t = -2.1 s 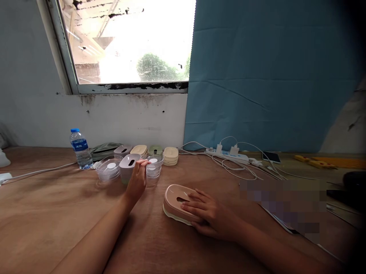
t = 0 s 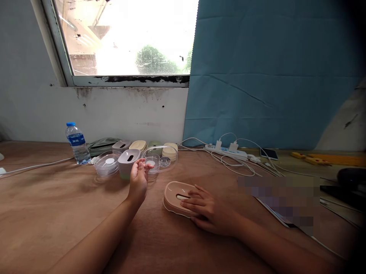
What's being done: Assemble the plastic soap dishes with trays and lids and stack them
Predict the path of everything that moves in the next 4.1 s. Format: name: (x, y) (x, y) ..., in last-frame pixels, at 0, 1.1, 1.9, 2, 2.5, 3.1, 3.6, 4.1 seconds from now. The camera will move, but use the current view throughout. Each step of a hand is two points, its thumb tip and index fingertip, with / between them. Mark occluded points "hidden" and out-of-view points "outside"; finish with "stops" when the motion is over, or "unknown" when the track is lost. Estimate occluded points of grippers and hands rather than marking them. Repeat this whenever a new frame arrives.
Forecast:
pink soap dish with cream base: (181, 199) (185, 201) (185, 203) (185, 203) (195, 179) (202, 155) (207, 155) (207, 155)
clear plastic lid: (160, 159) (200, 186) (184, 193) (184, 193) (195, 173) (201, 151) (207, 152) (207, 152)
cream soap dish base: (170, 148) (170, 148) (170, 148) (170, 148) (170, 148) (170, 148) (169, 147) (177, 151)
left hand: (142, 161)/(144, 160) (186, 207)/(193, 210) (171, 188)/(170, 182) (170, 187)/(170, 182) (165, 180)/(165, 175) (152, 172)/(154, 167) (149, 171)/(155, 166) (150, 169)/(156, 165)
right hand: (196, 217)/(181, 204) (213, 207)/(199, 173) (198, 215)/(190, 191) (198, 215)/(190, 191) (198, 188)/(200, 171) (205, 158)/(205, 152) (171, 155)/(171, 152) (186, 161)/(185, 158)

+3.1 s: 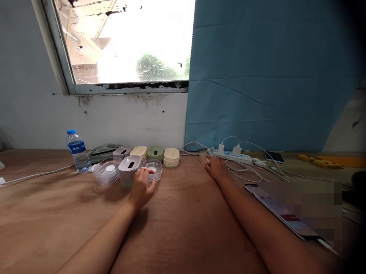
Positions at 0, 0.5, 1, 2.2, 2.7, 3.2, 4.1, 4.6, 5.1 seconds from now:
cream soap dish base: (171, 153) (170, 153) (179, 157) (196, 199) (198, 203) (197, 217) (191, 217) (191, 224) (191, 224)
clear plastic lid: (153, 169) (153, 169) (152, 165) (145, 209) (145, 209) (145, 209) (150, 207) (156, 205) (149, 208)
green slotted soap tray: (156, 152) (156, 152) (156, 152) (160, 151) (162, 141) (196, 200) (193, 203) (191, 210) (191, 210)
left hand: (153, 180)/(155, 175) (150, 178)/(156, 173) (152, 176)/(158, 173) (160, 154)/(160, 152) (164, 148)/(164, 147) (182, 211)/(188, 206) (152, 227)/(163, 196) (142, 172)/(177, 182) (169, 190)/(173, 216)
right hand: (208, 164)/(208, 157) (173, 161)/(173, 157) (188, 167)/(187, 164) (214, 217)/(208, 203) (215, 222)/(207, 199) (210, 224)/(198, 189) (211, 225)/(196, 189) (196, 203)/(181, 170) (173, 212)/(149, 197)

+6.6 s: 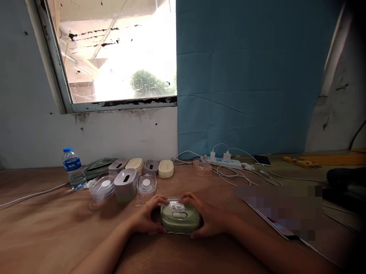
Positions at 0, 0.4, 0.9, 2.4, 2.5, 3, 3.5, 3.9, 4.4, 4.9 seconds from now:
cream soap dish base: (180, 234) (185, 214) hidden hidden hidden hidden hidden hidden hidden hidden
clear plastic lid: (180, 211) (187, 194) (201, 157) stops
green slotted soap tray: (180, 220) (187, 202) (202, 161) stops
cream soap dish base: (166, 166) (166, 166) (166, 166) (178, 202) (180, 205) (167, 204) (167, 204) (167, 204) (183, 213) (182, 214)
grey slotted soap tray: (150, 166) (150, 166) (150, 166) (150, 166) (150, 166) (150, 166) (151, 163) (169, 173) (182, 200) (183, 200)
left hand: (164, 236)/(169, 205) (166, 221)/(163, 191) (163, 216)/(164, 203) (145, 193)/(151, 187) (145, 193)/(151, 187) (145, 195)/(149, 186) (144, 193)/(148, 185) (147, 194)/(149, 184) (171, 210)/(173, 198) (173, 209)/(173, 198)
right hand: (197, 240)/(181, 203) (198, 216)/(190, 187) (199, 166)/(205, 157) (198, 201)/(196, 203) (198, 201)/(195, 203) (153, 172)/(152, 169) (153, 165)/(152, 161) (179, 184)/(172, 178) (200, 211)/(184, 199) (192, 216)/(186, 188)

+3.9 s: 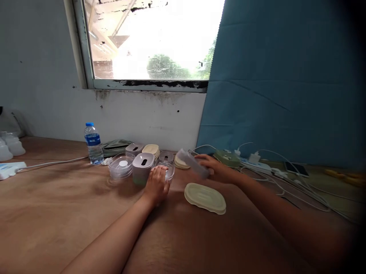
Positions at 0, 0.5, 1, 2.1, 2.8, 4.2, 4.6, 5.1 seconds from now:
cream soap dish base: (205, 198) (218, 210) (216, 210) (212, 223) (213, 226) (220, 231) stops
grey slotted soap tray: (193, 164) (207, 194) (208, 194) (205, 204) (204, 206) (206, 211) stops
clear plastic lid: (165, 170) (165, 170) (165, 170) (165, 170) (165, 170) (188, 178) (201, 194) (203, 203)
left hand: (167, 181)/(169, 171) (193, 202)/(197, 191) (196, 201)/(196, 190) (194, 212)/(192, 195) (192, 216)/(192, 198) (173, 170)/(166, 169) (186, 180)/(180, 179) (190, 192)/(187, 187)
right hand: (202, 177)/(195, 169) (226, 209)/(209, 194) (216, 212)/(209, 182) (217, 226)/(207, 189) (220, 234)/(205, 190) (219, 225)/(213, 187) (217, 220)/(213, 191) (225, 228)/(210, 197)

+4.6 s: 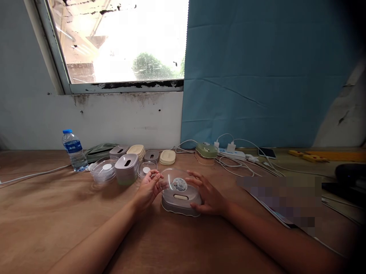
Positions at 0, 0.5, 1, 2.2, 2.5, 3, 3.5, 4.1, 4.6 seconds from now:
grey slotted soap tray: (181, 200) (182, 201) (182, 197) (190, 157) stops
clear plastic lid: (178, 185) (182, 193) (182, 189) (190, 153) stops
cream soap dish base: (168, 156) (168, 156) (168, 156) (166, 154) (169, 158) (184, 191) (185, 204) (185, 204) (180, 215)
grey slotted soap tray: (152, 155) (152, 155) (152, 155) (152, 155) (152, 155) (152, 155) (154, 153) (178, 158) (183, 197)
left hand: (161, 174)/(158, 174) (168, 185)/(167, 181) (162, 180)/(164, 176) (153, 180)/(156, 179) (148, 177)/(151, 176) (155, 162)/(157, 160) (162, 155)/(159, 154) (171, 170)/(168, 160) (166, 205)/(171, 199)
right hand: (191, 206)/(186, 181) (197, 212)/(186, 186) (194, 212)/(182, 188) (169, 162)/(169, 160) (178, 170)/(175, 168) (205, 201)/(197, 197) (205, 203)/(197, 203) (208, 194)/(202, 188) (194, 213)/(185, 188)

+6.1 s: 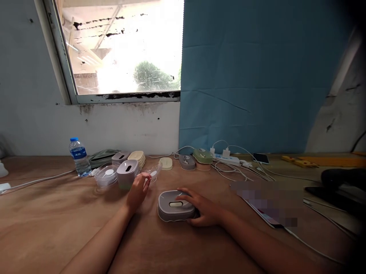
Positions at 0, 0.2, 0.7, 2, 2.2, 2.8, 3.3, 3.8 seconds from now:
grey slotted soap tray: (176, 205) (176, 205) (175, 206) (175, 208) (174, 208) (173, 207) (181, 176) (185, 157)
clear plastic lid: (152, 174) (158, 173) (170, 188) (175, 199) (174, 199) (173, 198) (181, 170) (185, 152)
left hand: (149, 180)/(151, 180) (147, 174)/(143, 176) (155, 180)/(151, 177) (165, 223)/(169, 190) (163, 223)/(169, 189) (160, 219)/(166, 190) (159, 191)/(150, 177) (154, 187)/(149, 178)
right hand: (192, 224)/(177, 200) (186, 208)/(178, 182) (183, 203)/(182, 180) (188, 216)/(181, 193) (187, 218)/(180, 194) (190, 224)/(176, 195) (186, 188)/(184, 169) (182, 160)/(188, 151)

